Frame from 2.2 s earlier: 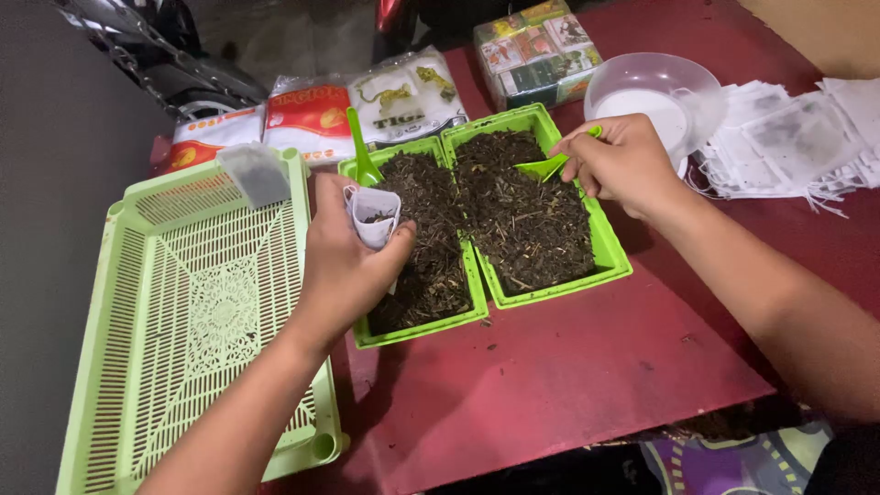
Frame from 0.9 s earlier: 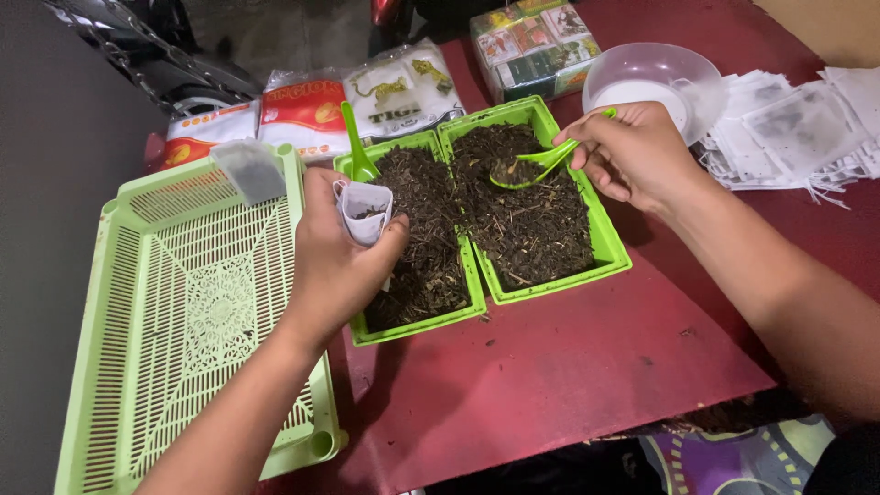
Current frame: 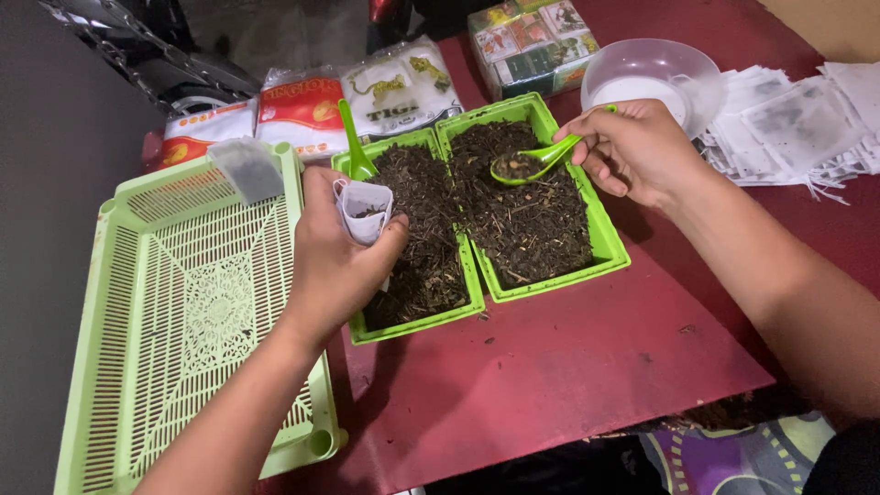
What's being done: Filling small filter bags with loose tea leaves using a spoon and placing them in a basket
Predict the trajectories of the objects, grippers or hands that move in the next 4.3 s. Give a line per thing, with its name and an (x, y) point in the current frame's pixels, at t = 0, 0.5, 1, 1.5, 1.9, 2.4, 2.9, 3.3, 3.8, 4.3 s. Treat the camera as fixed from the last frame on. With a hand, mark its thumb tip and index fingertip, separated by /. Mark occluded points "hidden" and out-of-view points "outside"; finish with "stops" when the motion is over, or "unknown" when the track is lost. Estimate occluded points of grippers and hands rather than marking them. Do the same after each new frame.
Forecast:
green plastic spoon: (542, 158) (532, 155) (431, 151) (409, 161) (409, 170) (398, 184) (387, 193) (377, 188) (362, 195) (348, 179)
left hand: (411, 223)/(361, 192) (404, 227)/(367, 198) (396, 232)/(359, 198) (394, 241)/(357, 204) (395, 241)/(356, 208) (394, 247)/(358, 208) (395, 247)/(361, 206) (400, 241)/(358, 204) (400, 221)/(355, 204) (403, 223)/(358, 202)
right hand: (581, 125)/(569, 130) (573, 118)/(558, 129) (467, 95)/(455, 112) (438, 110)/(424, 128) (430, 126)/(419, 142) (420, 148)/(404, 165) (400, 190)/(386, 187) (395, 187)/(378, 177) (381, 193)/(361, 180) (383, 189)/(365, 171)

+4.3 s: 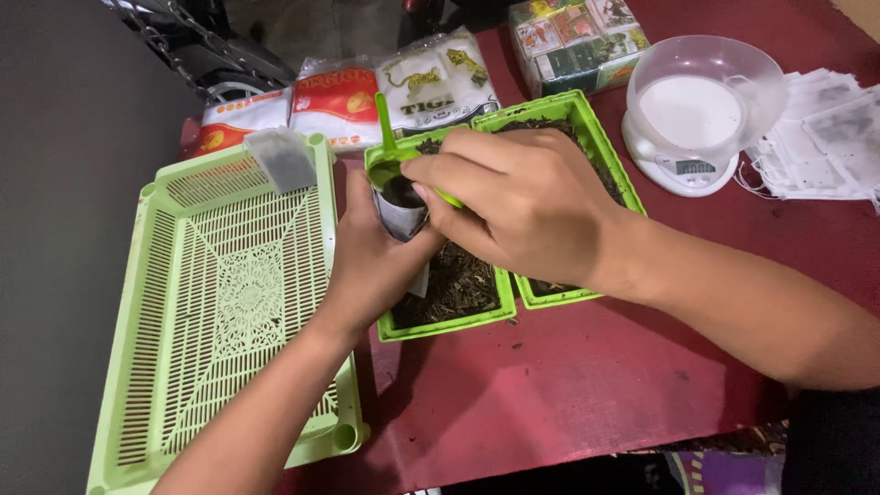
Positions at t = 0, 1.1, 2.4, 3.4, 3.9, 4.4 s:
small white drawstring filter bag: (400, 216) (400, 215) (397, 222) (395, 215) (404, 217) (443, 186)
green plastic spoon: (401, 173) (557, 107) (573, 124) (583, 101) stops
left hand: (442, 217)/(397, 194) (436, 220)/(392, 189) (430, 225)/(390, 190) (434, 220)/(386, 186) (446, 219)/(393, 188) (407, 193)/(407, 179)
right hand: (430, 183)/(413, 164) (575, 84)/(571, 80) (587, 102)/(578, 113) (449, 217)/(419, 194) (449, 212)/(433, 203) (480, 141)/(466, 140)

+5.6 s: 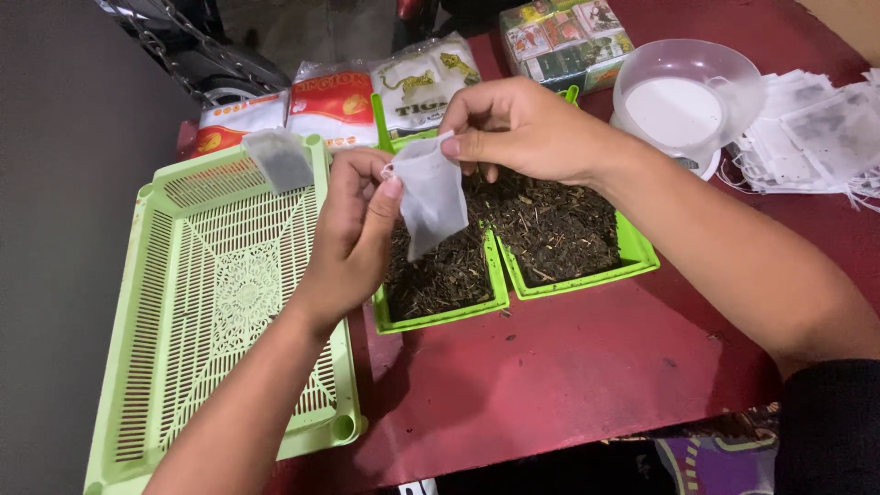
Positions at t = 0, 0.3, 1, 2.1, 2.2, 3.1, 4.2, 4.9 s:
small white drawstring filter bag: (430, 194) (426, 163) (421, 173) (417, 188) (418, 186) (416, 172) (418, 179) (422, 184)
green plastic spoon: (571, 95) (571, 95) (571, 95) (571, 95) (571, 95) hidden (549, 128) (554, 99)
left hand: (396, 188)/(395, 179) (375, 174)/(374, 170) (435, 211)/(431, 177) (420, 189)/(418, 160) (421, 191)/(424, 162) (451, 241)/(442, 206) (446, 225)/(444, 213) (445, 230)/(443, 206)
right hand: (450, 152)/(450, 151) (454, 124)/(456, 119) (442, 148)/(438, 143) (433, 159)/(429, 154) (435, 159)/(430, 153) (438, 139)/(433, 131) (568, 106)/(557, 105) (571, 31)/(579, 66)

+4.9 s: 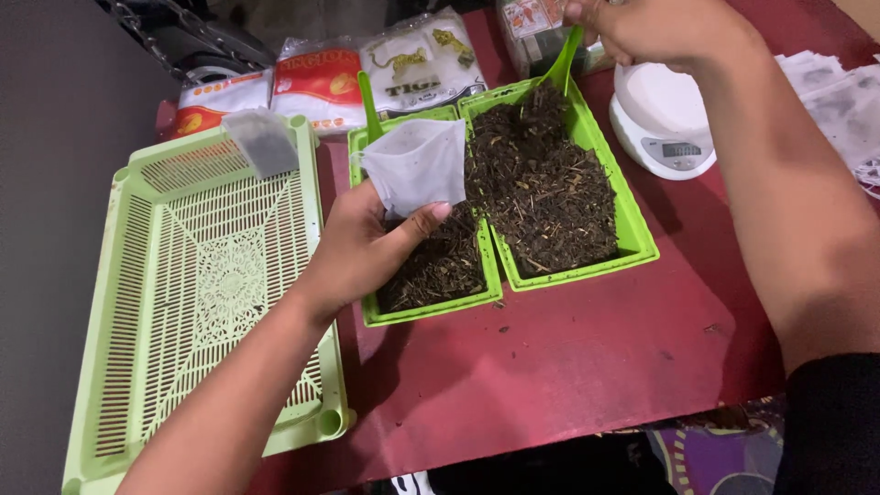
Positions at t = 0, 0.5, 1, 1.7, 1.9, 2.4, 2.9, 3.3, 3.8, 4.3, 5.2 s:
small white drawstring filter bag: (417, 166) (430, 169) (449, 182) (455, 193) (456, 192) (442, 188) (416, 173) (407, 168) (409, 166) (394, 151) (416, 166)
green plastic spoon: (555, 77) (538, 76) (516, 74) (497, 85) (489, 88) (467, 93) (436, 83) (417, 78) (413, 63) (515, 65) hidden
left hand: (440, 215)/(439, 190) (445, 220)/(442, 203) (447, 239)/(453, 223) (454, 252)/(460, 236) (454, 252)/(462, 233) (452, 239)/(460, 225) (433, 218)/(431, 209) (423, 210)/(426, 195) (425, 210)/(427, 190) (431, 191)/(420, 180) (434, 208)/(434, 169)

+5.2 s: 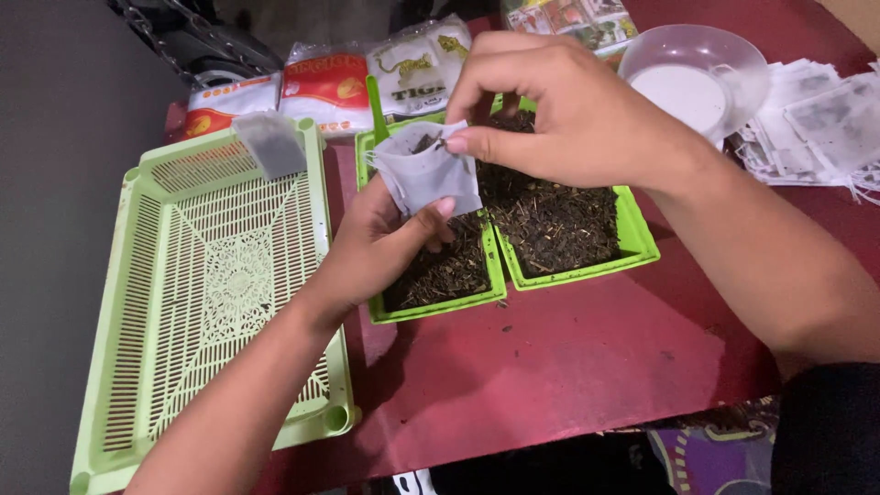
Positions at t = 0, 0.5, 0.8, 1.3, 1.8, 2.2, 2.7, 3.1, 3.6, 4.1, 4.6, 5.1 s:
small white drawstring filter bag: (428, 169) (437, 203) (435, 190) (433, 175) (427, 169) (406, 158) (398, 166) (404, 186) (406, 182) (409, 182) (409, 179) (404, 176)
left hand: (443, 211)/(443, 172) (447, 208)/(426, 159) (384, 163)/(400, 156) (407, 170)/(403, 164) (417, 184)/(402, 138) (409, 184)/(415, 149) (400, 188)/(404, 165) (403, 200)/(405, 177) (407, 200)/(407, 173) (414, 206)/(399, 134) (412, 200)/(397, 132) (425, 192)/(410, 161)
right hand: (458, 146)/(464, 129) (462, 179)/(450, 169) (462, 155)/(460, 149) (456, 132)/(464, 130) (447, 146)/(442, 135) (452, 148)/(450, 137) (515, 81)/(490, 72) (501, 86)/(479, 81) (500, 94)/(475, 88) (449, 179)/(441, 151) (440, 183)/(431, 163) (438, 178)/(420, 157)

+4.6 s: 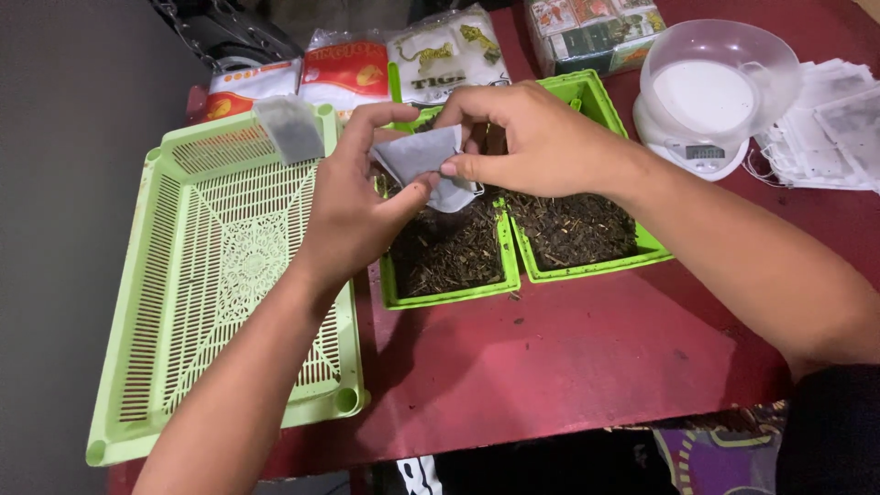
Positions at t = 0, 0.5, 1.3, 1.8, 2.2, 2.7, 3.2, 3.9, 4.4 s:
small white drawstring filter bag: (426, 165) (421, 162) (461, 149) (447, 142) (448, 136) (385, 112) (393, 135) (442, 163) (440, 171)
green plastic spoon: (575, 104) (575, 104) (575, 104) (575, 104) (575, 104) (575, 104) (575, 104) (567, 137) (565, 90)
left hand: (429, 187)/(415, 116) (441, 178)/(427, 146) (440, 181)/(440, 166) (441, 177)/(433, 139) (420, 155)/(421, 148) (350, 116)/(338, 116) (365, 126)/(362, 132) (413, 163)/(418, 156) (411, 168)/(409, 163)
right hand: (457, 170)/(449, 149) (455, 165)/(438, 142) (463, 126)/(467, 118) (462, 110)/(465, 107) (462, 102)/(469, 96) (469, 89)/(474, 42) (561, 33)/(600, 37) (598, 121)/(584, 97) (584, 51)/(579, 38)

